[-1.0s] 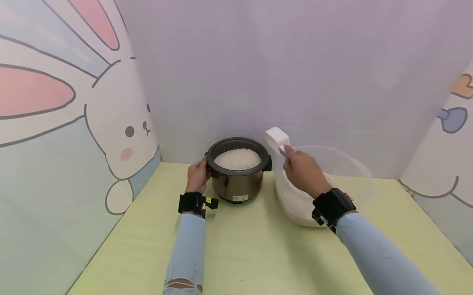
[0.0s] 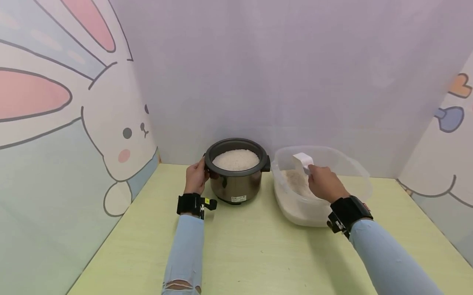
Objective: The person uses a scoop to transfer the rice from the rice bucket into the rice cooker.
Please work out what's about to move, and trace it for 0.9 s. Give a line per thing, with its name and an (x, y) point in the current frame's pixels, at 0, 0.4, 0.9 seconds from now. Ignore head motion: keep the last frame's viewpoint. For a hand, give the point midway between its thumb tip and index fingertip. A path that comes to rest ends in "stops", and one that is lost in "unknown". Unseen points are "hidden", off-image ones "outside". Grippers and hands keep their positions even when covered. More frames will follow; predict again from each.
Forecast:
white plastic rice scoop: (304, 163) (300, 173) (298, 180)
right hand: (310, 173) (308, 182) (303, 187)

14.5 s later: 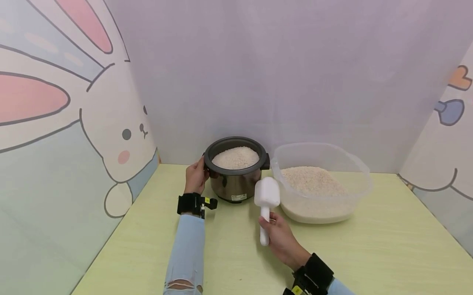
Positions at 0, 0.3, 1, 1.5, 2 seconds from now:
right hand: (264, 214) (267, 214) (265, 214) (271, 212) (275, 211)

